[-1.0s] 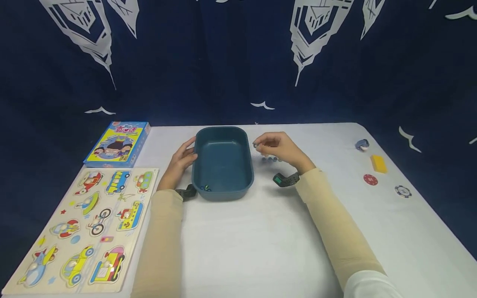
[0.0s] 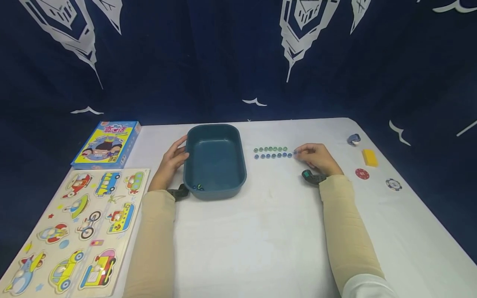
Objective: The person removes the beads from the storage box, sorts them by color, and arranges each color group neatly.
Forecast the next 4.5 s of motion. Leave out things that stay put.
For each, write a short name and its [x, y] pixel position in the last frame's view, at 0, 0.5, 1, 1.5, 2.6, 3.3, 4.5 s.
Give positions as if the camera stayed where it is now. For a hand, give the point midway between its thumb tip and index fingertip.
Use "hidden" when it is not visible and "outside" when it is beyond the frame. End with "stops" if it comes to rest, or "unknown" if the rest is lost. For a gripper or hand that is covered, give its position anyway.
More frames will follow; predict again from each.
green glass bead: [200, 187] [200, 187] [200, 187] [200, 187] [199, 186] [206, 162] [292, 141]
right hand: [301, 154] [301, 155] [297, 141] [249, 148] [206, 184] [213, 164] [297, 142]

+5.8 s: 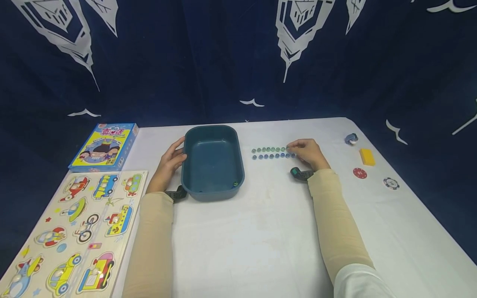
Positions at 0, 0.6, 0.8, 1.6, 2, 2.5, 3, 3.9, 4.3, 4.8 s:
green glass bead: [236, 184] hidden hidden hidden [227, 186] [223, 181] [235, 162] [295, 132] [294, 145] [292, 148]
right hand: [293, 148] [289, 132] [274, 134] [231, 182] [237, 186] [230, 182] [240, 161] [300, 134] [300, 145] [298, 147]

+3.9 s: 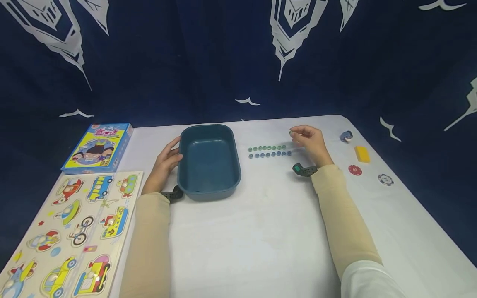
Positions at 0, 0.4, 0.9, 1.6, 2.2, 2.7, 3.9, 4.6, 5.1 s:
green glass bead: [291, 131] [290, 144] [288, 146] stops
blue glass bead: hidden hidden hidden hidden hidden hidden [211, 179] [223, 147] [276, 133]
right hand: [296, 132] [296, 144] [294, 146] [279, 136] [234, 161] [220, 185] [220, 181] [230, 150] [281, 132]

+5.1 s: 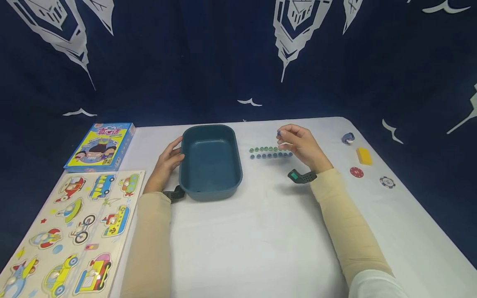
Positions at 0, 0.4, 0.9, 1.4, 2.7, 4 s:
blue glass bead: [279, 135] [299, 144] [297, 154] stops
right hand: [284, 133] [304, 144] [303, 153] [298, 146] [209, 176] [206, 191]

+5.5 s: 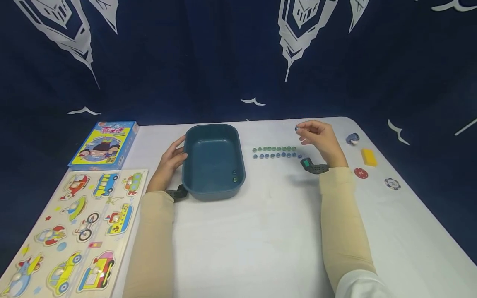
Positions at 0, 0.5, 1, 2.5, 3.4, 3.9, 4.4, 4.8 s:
blue glass bead: [297, 128] [305, 146] [305, 154] hidden [304, 157] stops
green glass bead: [235, 179] [235, 179] hidden hidden hidden [224, 185] [220, 185] [215, 172]
right hand: [301, 130] [311, 147] [311, 155] [231, 168] [234, 188] [237, 186] [230, 186] [224, 174]

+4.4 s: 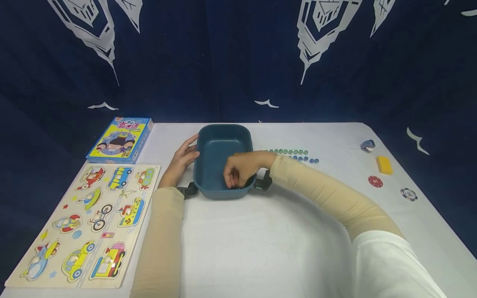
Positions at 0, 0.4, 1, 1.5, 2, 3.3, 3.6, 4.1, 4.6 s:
green glass bead: [232, 185] [227, 172] [254, 143] [294, 127] [315, 138] [312, 151] stops
right hand: [241, 186] [236, 174] [259, 145] [298, 129] [320, 137] [318, 151] [317, 140] [275, 147] [243, 173]

